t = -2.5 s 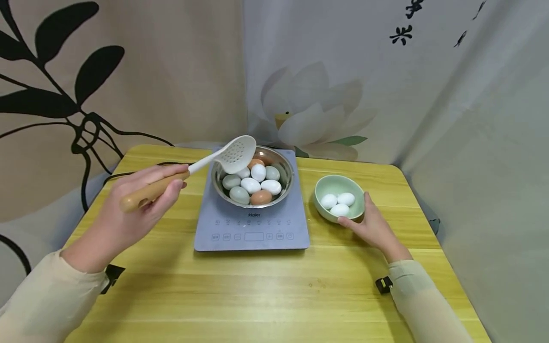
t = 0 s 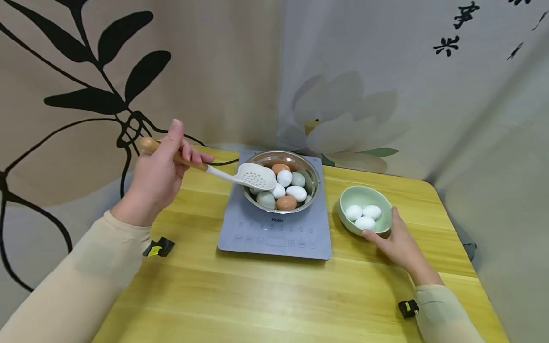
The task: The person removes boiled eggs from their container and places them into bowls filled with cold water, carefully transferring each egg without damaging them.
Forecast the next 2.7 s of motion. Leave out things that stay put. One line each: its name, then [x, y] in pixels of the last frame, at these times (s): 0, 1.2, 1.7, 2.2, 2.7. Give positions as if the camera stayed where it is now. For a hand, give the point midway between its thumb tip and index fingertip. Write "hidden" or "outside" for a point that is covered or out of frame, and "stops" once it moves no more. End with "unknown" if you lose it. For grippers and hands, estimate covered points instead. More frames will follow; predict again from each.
white slotted spoon with wooden handle: [214, 171] [210, 169] [233, 158] [259, 180] [259, 174]
left hand: [177, 143] [195, 156] [222, 158] [247, 184] [250, 177]

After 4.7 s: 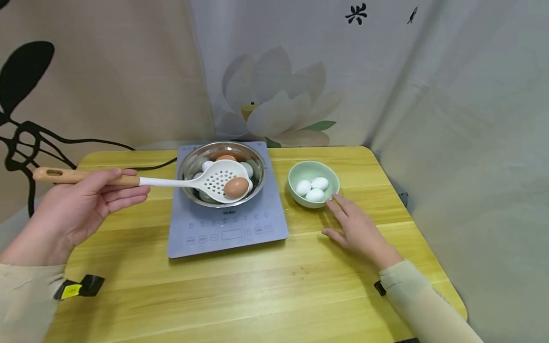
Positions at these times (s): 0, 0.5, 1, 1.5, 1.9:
white slotted spoon with wooden handle: [151, 182] [155, 183] [163, 180] [207, 163] [244, 152]
brown egg: [236, 188] [242, 188] [247, 186] [281, 178] [304, 170]
left hand: [124, 172] [128, 173] [136, 167] [183, 150] [223, 139]
right hand: [320, 215] [310, 221] stops

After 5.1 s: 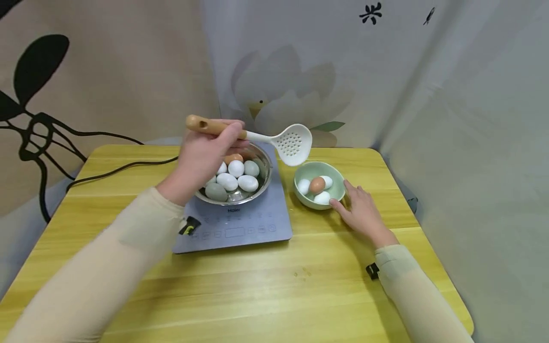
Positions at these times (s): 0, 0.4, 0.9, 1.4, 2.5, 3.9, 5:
white slotted spoon with wooden handle: [252, 136] [174, 153] [156, 160] [164, 163] [169, 158] [162, 170] [160, 177]
gray-green egg: [216, 192] [216, 192] [216, 192] [216, 192] [226, 194] [245, 191] [246, 185]
left hand: [238, 126] [153, 143] [130, 153] [145, 172] [153, 147] [138, 157] [132, 162]

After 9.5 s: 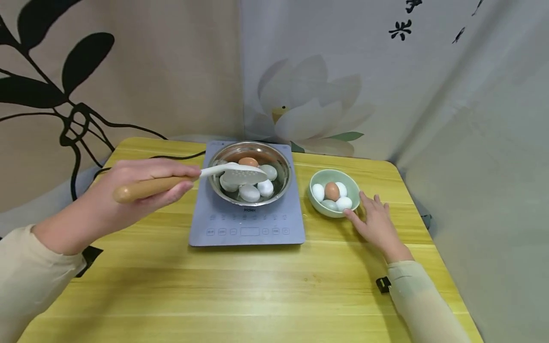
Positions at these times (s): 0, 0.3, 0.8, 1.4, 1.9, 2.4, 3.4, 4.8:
white slotted spoon with wooden handle: [205, 172] [215, 177] [211, 166] [195, 153] [190, 162] [188, 172] [182, 176] [279, 155]
white egg: [249, 193] [249, 193] [250, 195] [255, 194] [264, 193] [268, 191] [258, 187] [327, 178]
left hand: [187, 185] [199, 189] [196, 169] [178, 135] [170, 142] [166, 156] [156, 158] [260, 135]

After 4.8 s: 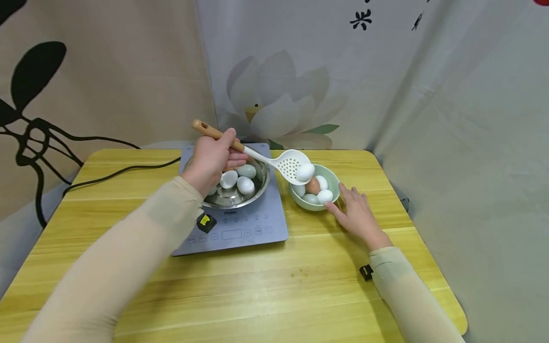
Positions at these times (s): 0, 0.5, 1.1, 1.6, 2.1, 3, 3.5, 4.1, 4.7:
white slotted spoon with wooden handle: [252, 153] [264, 148] [279, 142] [175, 153] [177, 186] [194, 199] [177, 193] [172, 188] [167, 190]
left hand: [231, 135] [249, 133] [267, 141] [153, 156] [161, 193] [184, 211] [157, 192] [153, 183] [144, 183]

